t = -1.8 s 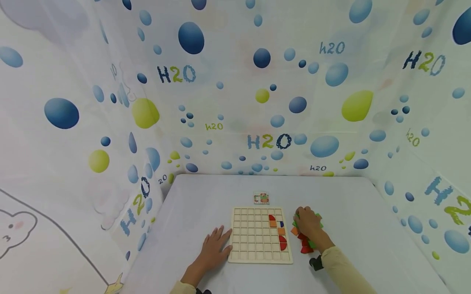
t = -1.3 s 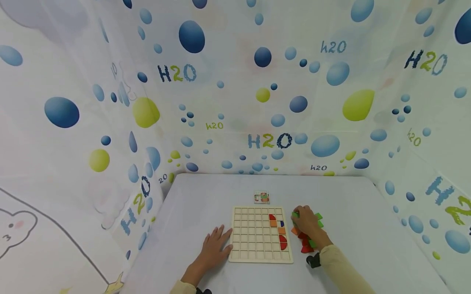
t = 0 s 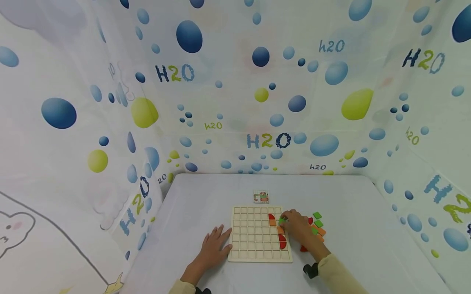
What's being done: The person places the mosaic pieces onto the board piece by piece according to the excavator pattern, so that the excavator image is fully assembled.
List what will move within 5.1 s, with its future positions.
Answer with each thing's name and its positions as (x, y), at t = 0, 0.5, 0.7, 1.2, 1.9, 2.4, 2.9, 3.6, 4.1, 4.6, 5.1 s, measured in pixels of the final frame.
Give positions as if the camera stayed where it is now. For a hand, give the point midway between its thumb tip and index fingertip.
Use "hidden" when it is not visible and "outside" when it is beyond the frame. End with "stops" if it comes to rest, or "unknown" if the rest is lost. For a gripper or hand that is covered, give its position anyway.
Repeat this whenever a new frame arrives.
green square tile: (282, 221) (272, 227) stops
green square tile: (296, 223) (296, 223) (296, 223) (296, 223) (296, 223) (296, 223) (295, 221) (292, 218) (290, 220) (282, 231) (274, 238)
right hand: (275, 221) (265, 232) (265, 232) (266, 232) (272, 227) (290, 224) (289, 222) (286, 219) (285, 221) (275, 231) (268, 241)

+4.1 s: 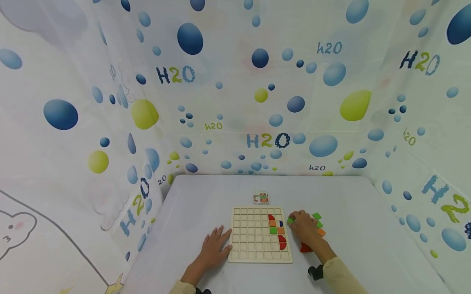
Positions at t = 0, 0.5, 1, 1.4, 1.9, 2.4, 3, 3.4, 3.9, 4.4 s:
green square tile: (290, 220) (281, 231) (274, 238) stops
orange square tile: hidden hidden hidden hidden hidden hidden (295, 228) (294, 226) (299, 230) (280, 239)
right hand: (284, 221) (274, 232) (267, 242) (266, 242) (266, 240) (284, 230) (291, 229) (289, 227) (293, 230) (271, 240)

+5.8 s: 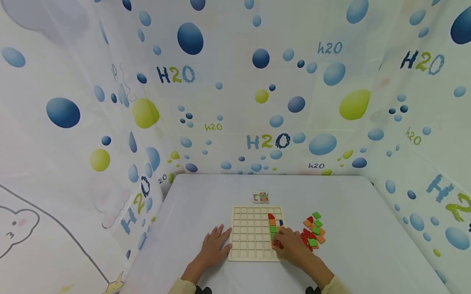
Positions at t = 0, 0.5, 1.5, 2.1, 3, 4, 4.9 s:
green square tile: (317, 216) (317, 216) (310, 214) (298, 212) (266, 215) (262, 218) hidden
right hand: (267, 247) (293, 222) (305, 215) (293, 212) (259, 214) (256, 220) (255, 220)

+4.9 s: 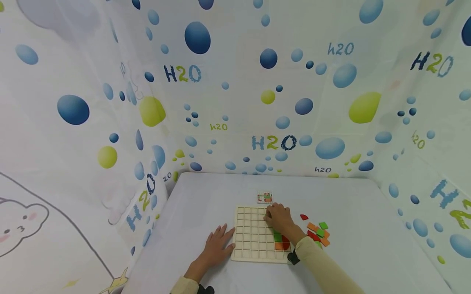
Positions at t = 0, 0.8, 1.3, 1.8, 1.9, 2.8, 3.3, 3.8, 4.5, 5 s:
red quarter-circle tile: (304, 216) (301, 215) (300, 214) (300, 214) (299, 215) (273, 218) (269, 220) stops
right hand: (260, 218) (293, 213) (295, 214) (293, 214) (293, 215) (265, 219) (261, 223) stops

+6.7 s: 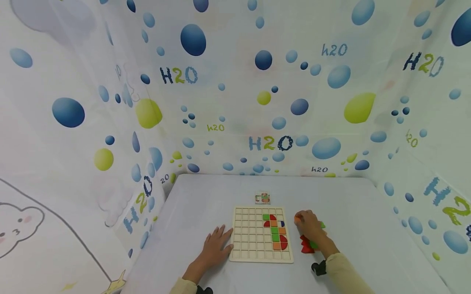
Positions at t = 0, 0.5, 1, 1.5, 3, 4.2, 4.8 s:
orange square tile: (297, 220) (294, 222) (282, 219) (267, 227) stops
green square tile: (322, 225) (322, 225) (322, 225) (322, 225) (322, 225) (310, 221) (299, 221)
right hand: (290, 219) (287, 222) (275, 219) (260, 230) (274, 226) (303, 222) (292, 221)

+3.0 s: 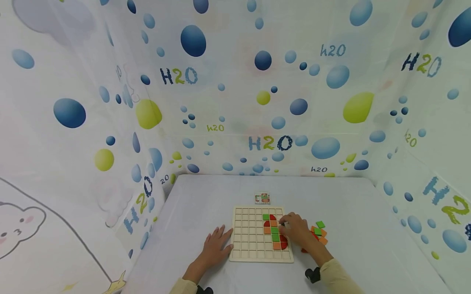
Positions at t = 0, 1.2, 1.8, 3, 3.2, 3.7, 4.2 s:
green square tile: (320, 225) (310, 221) (299, 220) (269, 236) stops
right hand: (274, 226) (303, 221) (292, 221) (260, 240) (260, 240) (260, 240) (284, 225)

